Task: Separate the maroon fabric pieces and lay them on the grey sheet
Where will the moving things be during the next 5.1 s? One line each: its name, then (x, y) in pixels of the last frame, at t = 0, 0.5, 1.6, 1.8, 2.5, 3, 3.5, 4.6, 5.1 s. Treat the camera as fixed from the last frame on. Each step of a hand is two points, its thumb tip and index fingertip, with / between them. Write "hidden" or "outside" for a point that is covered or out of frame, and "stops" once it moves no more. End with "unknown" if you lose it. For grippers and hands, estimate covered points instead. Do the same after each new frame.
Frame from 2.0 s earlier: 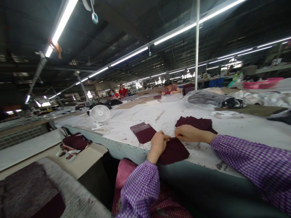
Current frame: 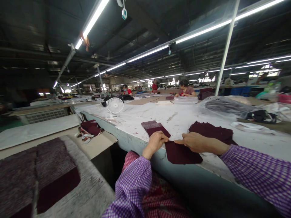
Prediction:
maroon fabric piece: (182, 153) (182, 154) (182, 153) (182, 153) (206, 134) (203, 136) (212, 130) stops
stack of maroon pieces with grey strip: (155, 128) (155, 128) (155, 128) (155, 128) (156, 130) (159, 128) (164, 140) (160, 140) (163, 138)
left hand: (167, 139)/(170, 140) (166, 139)/(169, 141) (164, 139)/(167, 141) (159, 137)/(162, 136) (150, 130)/(143, 127) (154, 127)/(150, 119) (166, 151)/(162, 140) unknown
right hand: (188, 143)/(176, 142) (186, 142)/(171, 142) (185, 139)/(169, 142) (180, 140)/(167, 141) (205, 123)/(203, 123) (192, 124)/(189, 122) (180, 131)/(175, 129) (165, 146)/(165, 142) (169, 136)/(166, 129)

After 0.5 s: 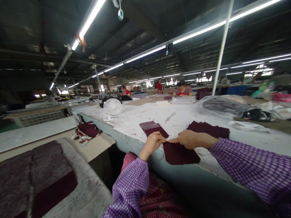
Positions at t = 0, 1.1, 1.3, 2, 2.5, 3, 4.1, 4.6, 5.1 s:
maroon fabric piece: (180, 154) (180, 153) (180, 154) (203, 133) (200, 135) (209, 130) stops
maroon fabric piece: hidden hidden hidden hidden hidden hidden hidden (172, 142) (175, 152)
stack of maroon pieces with grey strip: (153, 128) (153, 128) (153, 128) (154, 131) (157, 129) (161, 141) (158, 141) (159, 138) (159, 138)
left hand: (164, 140)/(167, 141) (162, 140)/(165, 142) (157, 137)/(160, 136) (148, 131)/(141, 128) (152, 128)/(148, 119) (164, 151)/(160, 140) unknown
right hand: (183, 142)/(169, 142) (182, 139)/(167, 142) (178, 141)/(165, 141) (202, 122)/(200, 123) (190, 124)/(186, 122) (177, 131)/(173, 129) (163, 147)/(163, 143) (167, 136)/(164, 129) (184, 151)/(172, 133)

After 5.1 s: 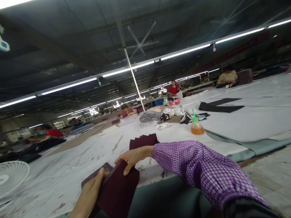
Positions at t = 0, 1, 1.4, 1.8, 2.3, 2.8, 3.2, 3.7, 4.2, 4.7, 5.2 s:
maroon fabric piece: (118, 190) (138, 184) (141, 181) (141, 182) (142, 177) (142, 176) (142, 177) (140, 178) (140, 180) stops
left hand: (105, 168)/(109, 176) (127, 171)/(131, 167) (129, 169)/(133, 166) (129, 169)/(133, 166) (128, 167)/(134, 165) (128, 168)/(134, 165) (128, 169)/(135, 164) (120, 177)/(126, 176) (119, 178)/(124, 179) (112, 182)/(115, 180) (111, 185)/(117, 185)
right hand: (125, 180)/(113, 166) (138, 165)/(129, 159) (135, 158)/(134, 162) (137, 159)/(135, 162) (136, 161)/(137, 163) (134, 160)/(131, 167) (135, 158)/(130, 164) (139, 161)/(134, 168) (137, 163)/(127, 174) (135, 165)/(124, 176) (133, 165)/(119, 181)

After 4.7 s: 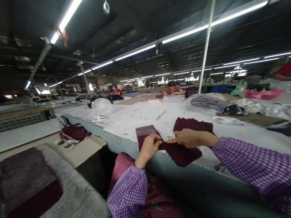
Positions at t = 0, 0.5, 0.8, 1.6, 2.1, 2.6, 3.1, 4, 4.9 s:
maroon fabric piece: (183, 154) (182, 154) (181, 153) (195, 126) stops
maroon fabric piece: hidden hidden hidden (152, 136) (148, 136) (144, 136) (139, 135) (178, 154) (182, 156)
left hand: (159, 141)/(162, 141) (158, 142)/(162, 145) (163, 150)/(162, 146) (155, 135)/(151, 139) unknown
right hand: (181, 140)/(168, 142) (180, 139)/(164, 143) (176, 144)/(167, 139) (176, 126)/(175, 127) (158, 147)/(155, 142) (159, 146)/(155, 142) (159, 129)/(167, 148) (178, 142)/(169, 133) (185, 138)/(183, 140)

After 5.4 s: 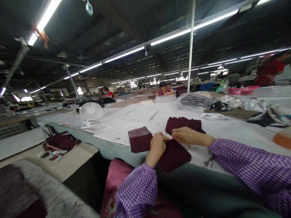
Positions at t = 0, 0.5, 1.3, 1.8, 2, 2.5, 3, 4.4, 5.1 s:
maroon fabric piece: (175, 156) (175, 156) (172, 156) (172, 157) (172, 156) (172, 155) (184, 124) stops
left hand: (165, 139)/(171, 139) (165, 140)/(171, 140) (155, 142)/(158, 146) (150, 144)/(154, 145) (150, 143)/(154, 145) (152, 153)/(149, 145) (148, 147)/(148, 147) unknown
right hand: (174, 138)/(176, 140) (175, 138)/(169, 141) (173, 142)/(160, 143) (170, 141)/(159, 143) (170, 140)/(158, 145) (167, 145)/(164, 142) (185, 118)/(183, 113) (148, 134)/(148, 136) (172, 142)/(165, 132)

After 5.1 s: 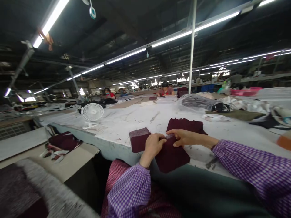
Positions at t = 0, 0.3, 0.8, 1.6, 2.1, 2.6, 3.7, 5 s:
left hand: (164, 140)/(165, 137) (166, 142)/(171, 141) (166, 142)/(171, 139) (166, 141)/(171, 140) (166, 141)/(171, 142) (164, 141)/(172, 141) (155, 143)/(159, 145) (152, 153)/(150, 147)
right hand: (173, 144)/(166, 134) (177, 136)/(175, 138) (177, 138)/(176, 140) (176, 138)/(177, 140) (177, 137)/(176, 139) (176, 140)/(176, 142) (179, 143)/(165, 143) (167, 145)/(163, 143)

